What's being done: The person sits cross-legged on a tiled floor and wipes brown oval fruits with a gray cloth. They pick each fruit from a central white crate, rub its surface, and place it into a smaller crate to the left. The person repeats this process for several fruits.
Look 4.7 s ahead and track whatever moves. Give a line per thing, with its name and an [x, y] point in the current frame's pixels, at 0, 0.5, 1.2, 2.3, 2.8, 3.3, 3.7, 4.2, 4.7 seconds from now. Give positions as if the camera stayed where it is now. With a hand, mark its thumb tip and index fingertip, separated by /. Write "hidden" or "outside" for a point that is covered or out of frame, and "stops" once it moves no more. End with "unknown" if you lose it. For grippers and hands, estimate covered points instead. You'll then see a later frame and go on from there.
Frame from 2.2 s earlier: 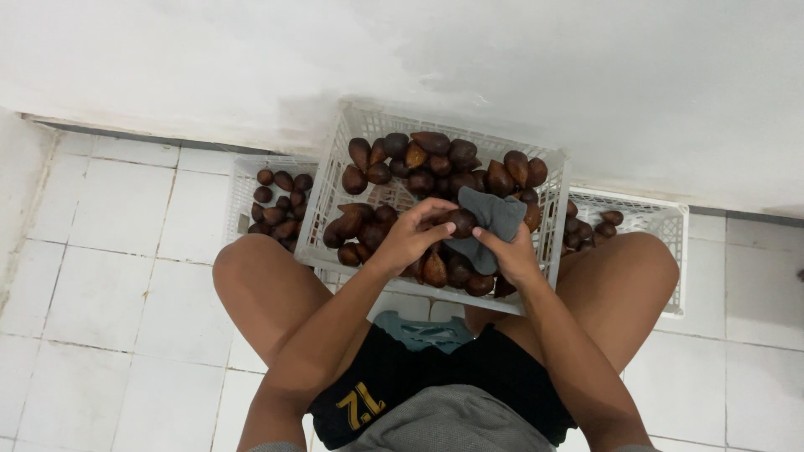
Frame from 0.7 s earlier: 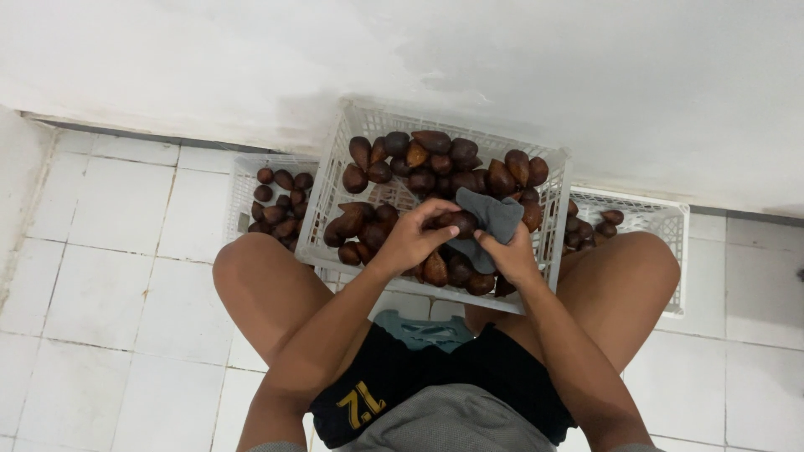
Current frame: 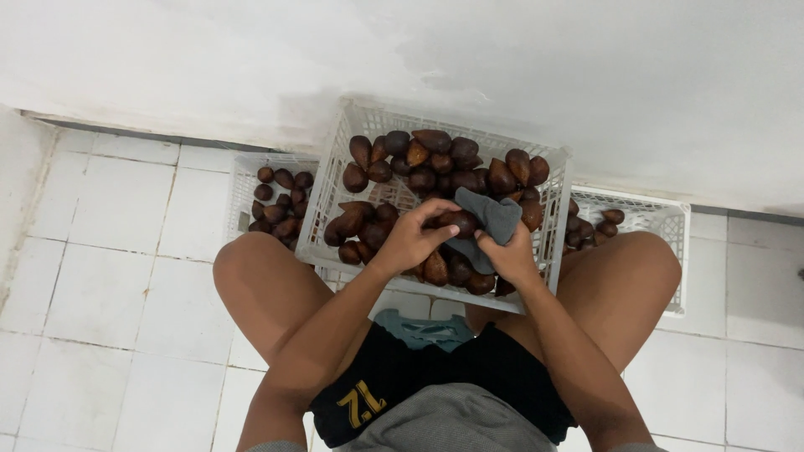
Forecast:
left hand: [459, 228]/[460, 209] [460, 228]/[460, 208] [455, 212]/[455, 202] [463, 235]/[465, 217] stops
right hand: [479, 232]/[485, 212] [478, 232]/[483, 215] [492, 214]/[497, 201] [467, 235]/[480, 212] [478, 222]/[488, 207] [479, 218]/[490, 206] [473, 228]/[486, 211] stops

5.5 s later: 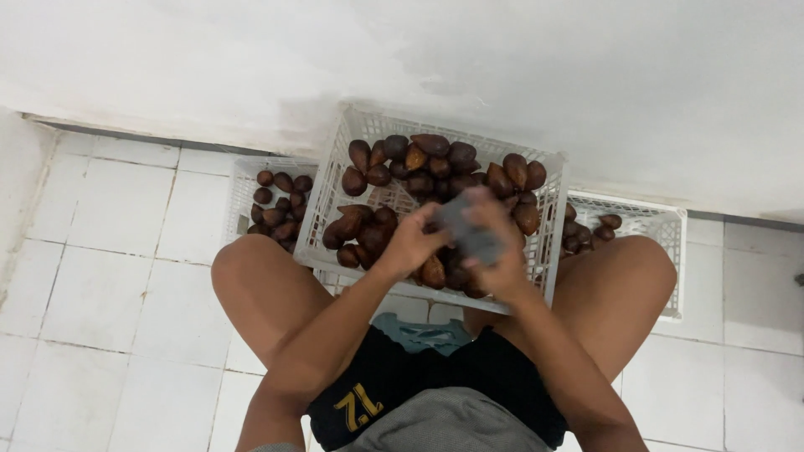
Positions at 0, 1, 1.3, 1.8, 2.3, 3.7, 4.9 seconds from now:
gray cloth: [466, 229] [491, 212] [480, 214] [476, 213] [486, 205] [551, 209] [477, 224]
reddish-brown oval fruit: [442, 223] [469, 210] [452, 204] [435, 200] [437, 203] [481, 240] [457, 222]
left hand: [455, 231]/[456, 211] [455, 214]/[458, 199] [458, 216]/[444, 186] [437, 204]/[432, 188] [431, 198]/[440, 190] [483, 254]/[474, 225] [460, 232]/[455, 207]
right hand: [456, 265]/[464, 208] [507, 202]/[480, 196] [494, 219]/[473, 204] [499, 218]/[478, 201] [504, 217]/[494, 202] [605, 181]/[566, 196] [494, 190]/[469, 205]

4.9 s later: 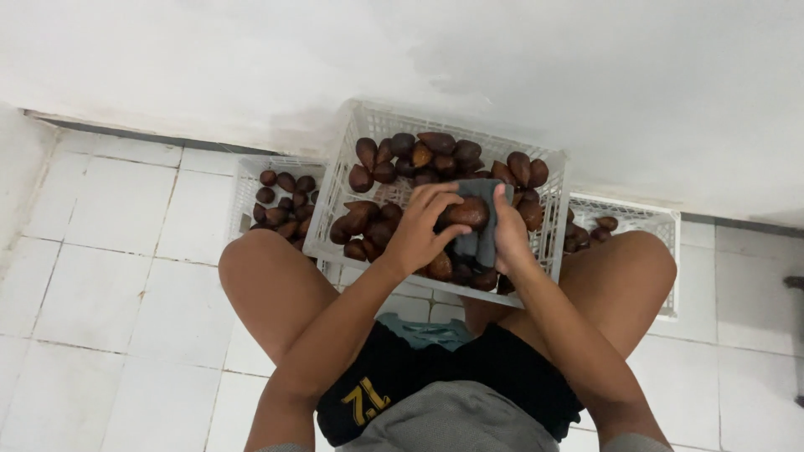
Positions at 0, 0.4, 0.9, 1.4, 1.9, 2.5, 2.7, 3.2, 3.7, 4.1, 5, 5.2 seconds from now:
gray cloth: [482, 218] [474, 186] [342, 187] [214, 235] [221, 235] [296, 258] [294, 250] [299, 243] [240, 227] [219, 196] [601, 178] [598, 178]
reddish-brown oval fruit: [466, 213] [430, 204] [320, 224] [169, 252] [169, 231] hidden hidden hidden hidden hidden hidden hidden
left hand: [469, 223]/[463, 199] [431, 219]/[417, 180] [336, 234]/[310, 203] [194, 259]/[147, 233] [185, 242]/[179, 218] [212, 213]/[188, 202] [215, 209]/[189, 193] [218, 205]/[193, 187] [214, 189]/[192, 179] [161, 155]/[191, 177] [415, 219]/[409, 204] [425, 231]/[419, 215]
right hand: [501, 185]/[474, 201] [499, 168]/[482, 167] [338, 164]/[350, 167] [193, 202]/[221, 217] [191, 215]/[211, 213] [289, 233]/[291, 246] [294, 229]/[290, 236] [290, 224]/[303, 234] [213, 215]/[234, 199] [214, 226]/[234, 186] [608, 191]/[623, 166] [621, 170]/[608, 163]

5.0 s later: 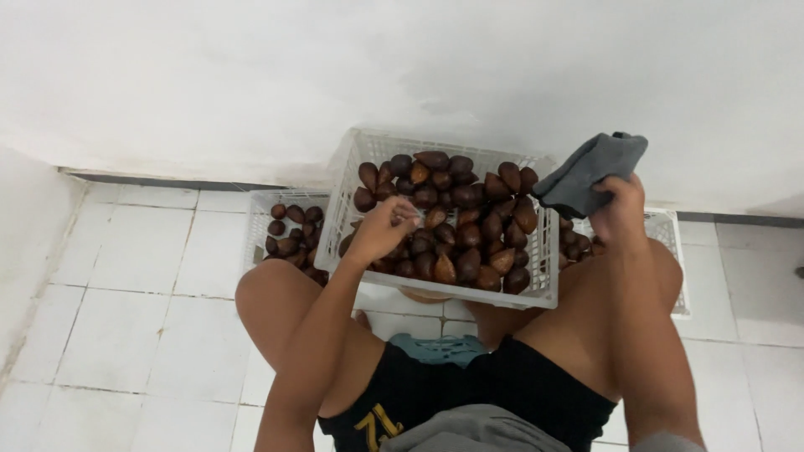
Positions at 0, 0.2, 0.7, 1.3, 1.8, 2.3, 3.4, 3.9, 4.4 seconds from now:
gray cloth: [588, 173] [584, 171] [599, 165] [604, 164] [475, 199] [489, 212] [478, 204] [484, 207] [469, 201]
dark brown oval fruit: hidden hidden [420, 243] [442, 208] [470, 222] [469, 216] [473, 219] [456, 213] [453, 218]
left hand: [418, 221]/[412, 210] [428, 234]/[423, 222] [422, 249]/[430, 235] [442, 220]/[438, 193] [474, 234]/[468, 209] [467, 226]/[470, 203] [478, 230]/[477, 206] [459, 222]/[453, 200] [457, 219]/[460, 208]
right hand: [596, 184]/[606, 160] [602, 161]/[592, 158] [617, 149]/[606, 154] [616, 168]/[623, 165] [496, 192]/[484, 218] [510, 208]/[491, 205] [494, 181]/[484, 196] [504, 190]/[492, 189] [478, 214]/[468, 188]

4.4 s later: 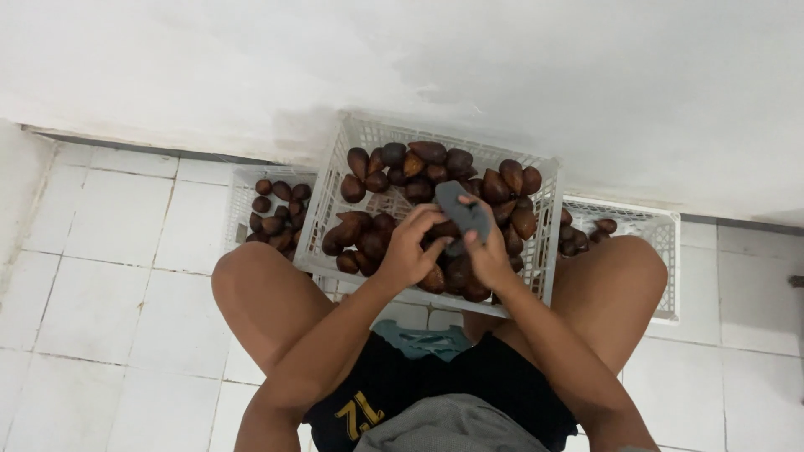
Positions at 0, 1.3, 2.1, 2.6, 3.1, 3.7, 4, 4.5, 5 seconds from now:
gray cloth: [464, 213] [460, 223] [475, 221] [472, 219] [492, 221] [513, 216] [497, 221] [525, 214] [543, 209]
dark brown oval fruit: [445, 231] [439, 239] [466, 234] [455, 237] [459, 233] [466, 228] [459, 223] [451, 224] [447, 217]
left hand: [450, 232]/[453, 220] [455, 236]/[460, 213] [465, 240]/[468, 228] [461, 242]/[458, 230] [455, 243]/[452, 224] [456, 239]/[457, 216] [457, 236]/[460, 204] [454, 240]/[449, 205] [449, 229]/[443, 206]
right hand: [472, 231]/[464, 196] [445, 259]/[453, 216] [474, 206]/[471, 212] [469, 213]/[465, 220] [495, 252]/[494, 206] [532, 214]/[519, 202] [498, 224]/[488, 215] [509, 208]/[525, 196] [545, 192]/[544, 194]

